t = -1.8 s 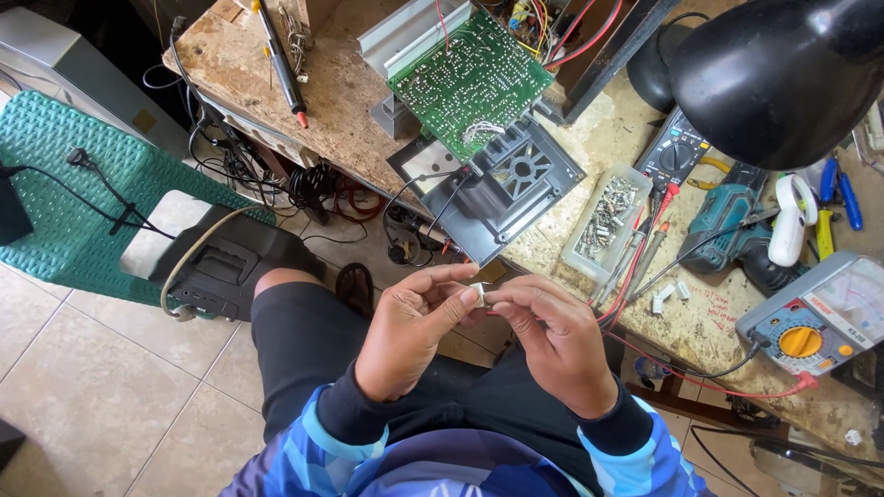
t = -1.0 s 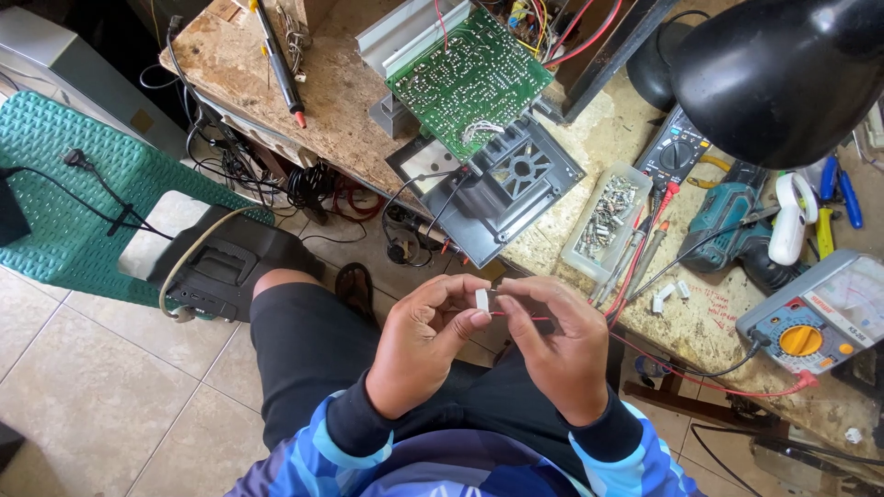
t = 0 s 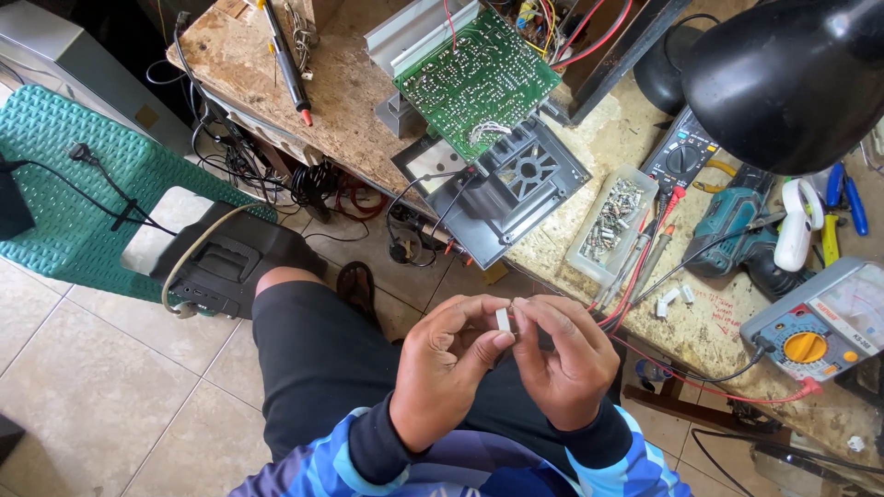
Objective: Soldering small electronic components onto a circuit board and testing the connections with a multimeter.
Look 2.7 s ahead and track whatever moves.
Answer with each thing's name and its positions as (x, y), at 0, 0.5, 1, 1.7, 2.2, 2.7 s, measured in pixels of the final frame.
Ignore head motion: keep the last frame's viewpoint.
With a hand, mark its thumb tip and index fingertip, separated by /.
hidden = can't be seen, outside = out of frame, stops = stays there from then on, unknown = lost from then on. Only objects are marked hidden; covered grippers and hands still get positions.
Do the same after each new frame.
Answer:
small white ceramic resistor: (503, 320) (500, 319) (504, 331) (501, 336) (504, 345) (505, 348)
left hand: (514, 332)/(511, 313) (502, 329)/(504, 298) (509, 347)/(510, 312) (504, 349)/(500, 313) (503, 355)/(506, 328) (506, 357)/(506, 331)
right hand: (522, 315)/(521, 306) (547, 300)/(521, 295) (516, 322)/(517, 329) (529, 319)/(509, 312) (525, 344)/(519, 328) (520, 336)/(520, 337)

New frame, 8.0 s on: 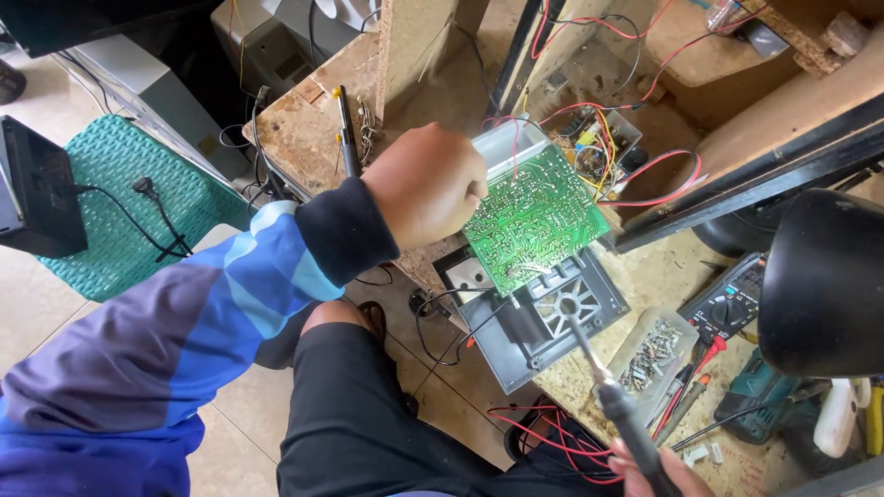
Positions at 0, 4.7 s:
left hand: (452, 190)/(450, 197) (382, 273)/(384, 255)

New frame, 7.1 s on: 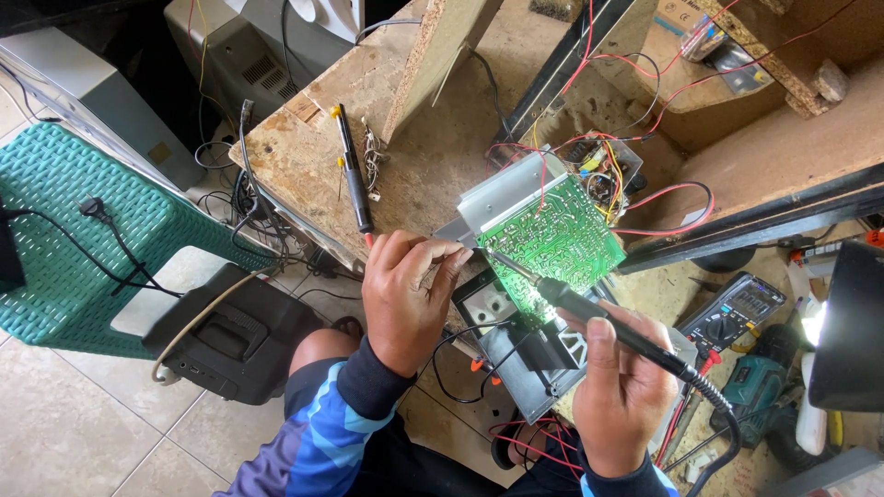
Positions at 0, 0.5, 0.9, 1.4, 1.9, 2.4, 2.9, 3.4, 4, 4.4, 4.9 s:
black soldering iron: (597, 316) (643, 363) (662, 413) (681, 420) (678, 412) (671, 401) (656, 354) (621, 297) (608, 288) stops
left hand: (464, 250)/(457, 250) (444, 244)/(450, 237) (489, 257)/(496, 246) (500, 249)/(505, 249) (516, 255)/(510, 246) (508, 253)/(507, 249) (465, 227)/(471, 229) (477, 238)/(466, 239) (477, 238)/(470, 242) stops
right hand: (599, 329)/(599, 313) (644, 372)/(650, 354) (685, 444)/(684, 416) (706, 439)/(695, 417) (702, 437)/(692, 411) (691, 425)/(689, 395) (670, 378)/(687, 353) (625, 302)/(631, 286) (611, 293)/(615, 277) (608, 294)/(613, 277) (601, 296)/(605, 278)

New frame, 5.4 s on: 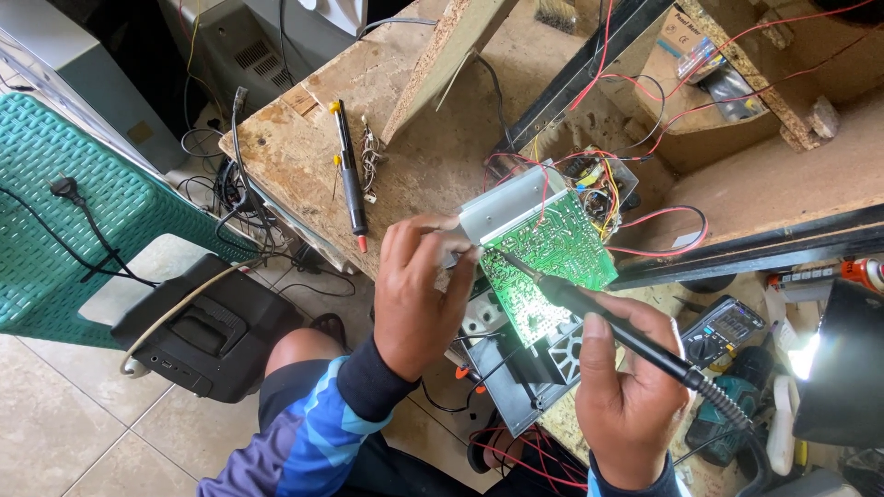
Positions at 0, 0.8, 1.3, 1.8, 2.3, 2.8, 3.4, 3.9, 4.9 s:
small white ceramic resistor: hidden hidden (494, 263) (518, 261) (510, 262) stops
black soldering iron: (605, 318) (660, 393) (668, 420) (615, 405) (609, 396) (600, 360) (596, 356) (597, 356) (615, 366)
left hand: (468, 250)/(459, 253) (401, 276)/(404, 275) (481, 269)/(490, 261) (502, 270)/(514, 259) (492, 270)/(508, 260) (495, 270)/(507, 260) (500, 271)/(510, 260) (487, 270)/(510, 257) (479, 269)/(510, 258)
right hand: (600, 322)/(603, 302) (671, 417)/(679, 387) (675, 438)/(684, 409) (610, 410)/(617, 384) (602, 397)/(612, 376) (593, 364)/(598, 342) (589, 361)/(587, 338) (590, 362)/(589, 338) (612, 376)/(619, 353)

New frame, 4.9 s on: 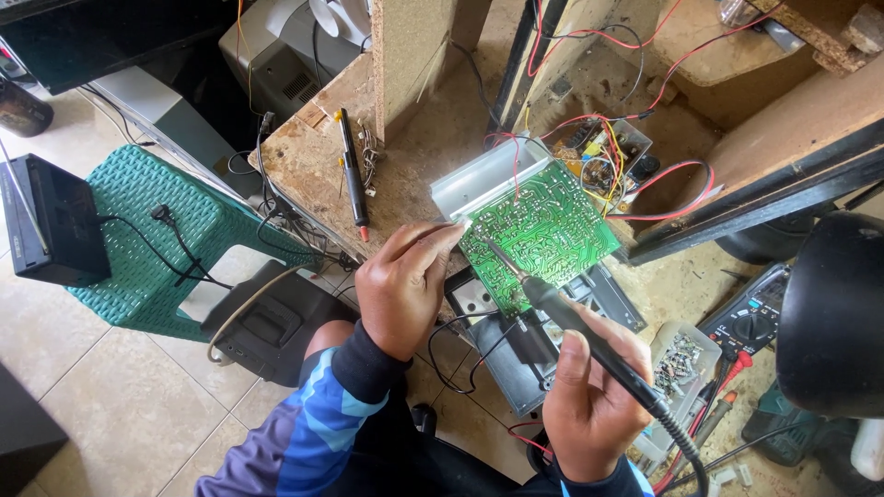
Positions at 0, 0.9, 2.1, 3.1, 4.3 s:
black soldering iron: (580, 330) (603, 324) (592, 288) (590, 286) (585, 291)
left hand: (438, 240)/(461, 226) (440, 239)/(467, 226) (444, 235)/(472, 225) (444, 224)/(475, 220) (432, 217)/(475, 221)
right hand: (575, 340)/(587, 316) (599, 333)/(610, 310) (588, 289)/(589, 276) (589, 288)/(590, 276) (576, 292)/(580, 281)

